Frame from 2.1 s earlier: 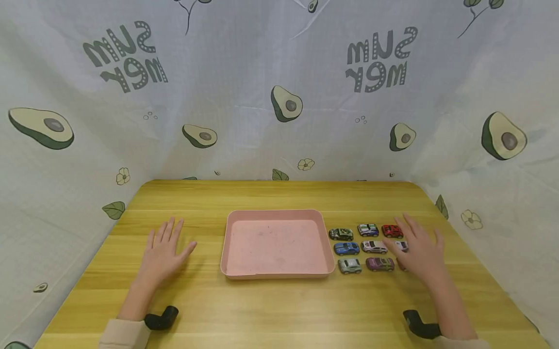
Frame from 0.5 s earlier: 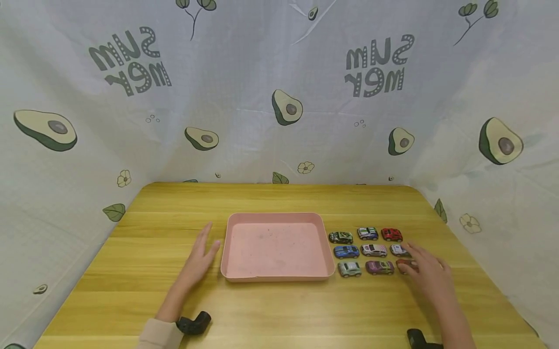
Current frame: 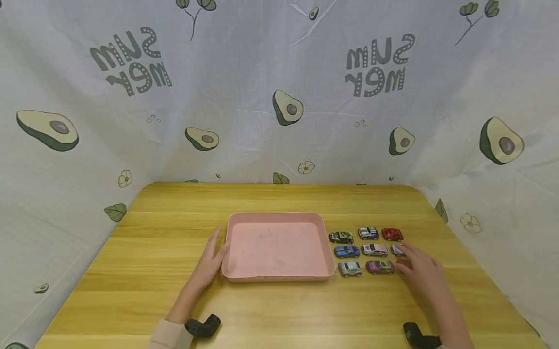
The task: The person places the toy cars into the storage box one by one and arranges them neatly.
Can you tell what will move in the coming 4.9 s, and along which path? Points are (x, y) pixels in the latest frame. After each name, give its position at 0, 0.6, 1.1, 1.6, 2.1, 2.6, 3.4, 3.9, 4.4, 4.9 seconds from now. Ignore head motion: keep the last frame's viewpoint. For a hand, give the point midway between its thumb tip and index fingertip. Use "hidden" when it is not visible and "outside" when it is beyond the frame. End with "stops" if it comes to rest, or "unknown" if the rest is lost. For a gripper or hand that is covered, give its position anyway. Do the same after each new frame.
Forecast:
red toy car with white markings: (408, 265) hidden hidden (409, 266) (410, 266) (410, 266) (406, 255) (390, 248) (363, 240) (331, 239)
left hand: (232, 236) (236, 239) (240, 241) stops
right hand: (405, 254) (396, 256) (407, 259) (416, 267) (418, 268) (421, 267) (415, 256) (399, 248) (372, 243) (337, 242)

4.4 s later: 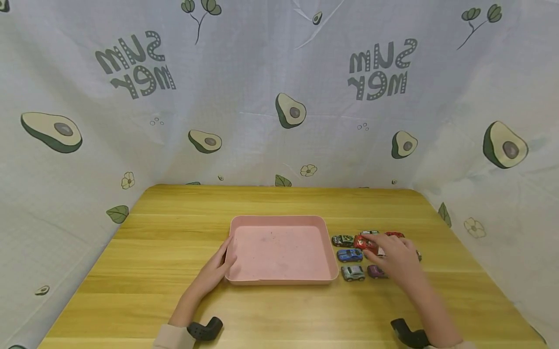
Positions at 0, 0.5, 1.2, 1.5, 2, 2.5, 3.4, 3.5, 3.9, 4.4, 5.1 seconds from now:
red toy car with white markings: (366, 243) (333, 242) (287, 253) (273, 259) (257, 267) stops
right hand: (375, 246) (340, 245) (294, 256) (280, 263) (263, 270) (263, 273) (278, 257) (282, 256) (297, 248) (323, 246) (354, 244)

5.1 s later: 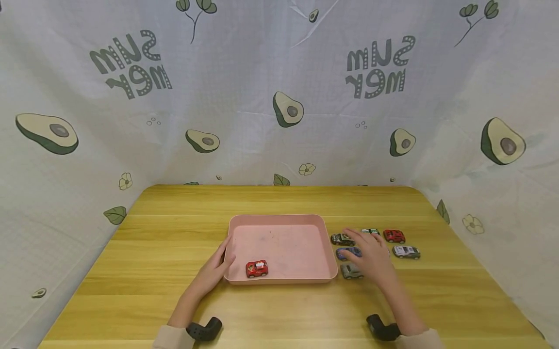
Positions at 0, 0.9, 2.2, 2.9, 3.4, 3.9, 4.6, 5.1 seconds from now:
white and dark green toy car: (406, 252) (406, 252) (406, 253) (409, 255) (405, 254) (397, 252) (380, 252) (365, 249)
right hand: (353, 243) (400, 249) (417, 254) (421, 256) (415, 254) (406, 253) (390, 252) (376, 250)

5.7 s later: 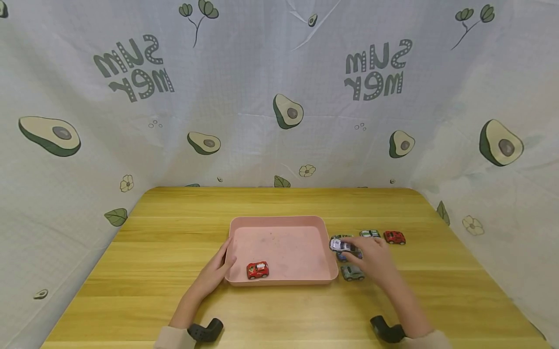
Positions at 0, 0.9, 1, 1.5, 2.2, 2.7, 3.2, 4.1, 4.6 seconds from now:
white and dark green toy car: (344, 246) (307, 245) (303, 245) (286, 248) (260, 250) (257, 252) stops
right hand: (353, 249) (315, 248) (311, 248) (294, 251) (266, 252) (264, 253) (264, 255) (269, 248) (284, 239)

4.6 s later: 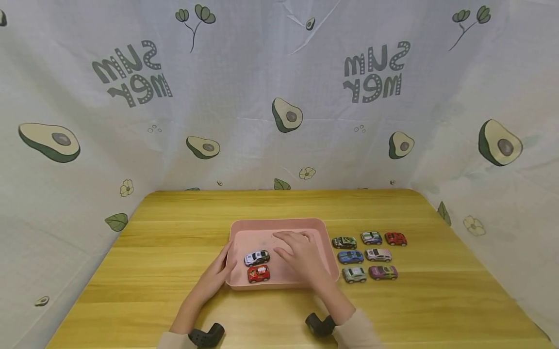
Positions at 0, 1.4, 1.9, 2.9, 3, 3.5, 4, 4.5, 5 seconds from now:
dark red toy car with black windows: (396, 238) (396, 238) (396, 238) (395, 238) (395, 237) (395, 238) (393, 239) (382, 244) (367, 254)
right hand: (283, 243) (354, 243) (387, 244) (403, 236) (403, 237) (406, 240) (404, 240) (392, 246) (376, 257)

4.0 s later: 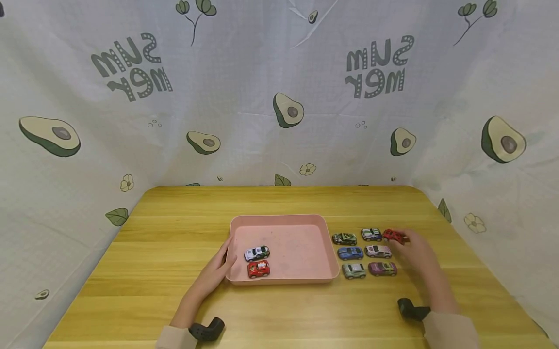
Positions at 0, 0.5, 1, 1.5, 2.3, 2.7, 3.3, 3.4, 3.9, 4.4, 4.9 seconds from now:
dark red toy car with black windows: (394, 236) (383, 241) (367, 251) (341, 252) (291, 248) (272, 239) (257, 238) stops
right hand: (404, 237) (393, 243) (377, 253) (350, 256) (298, 251) (279, 242) (264, 240) (265, 240) (264, 241) (263, 237) (266, 230)

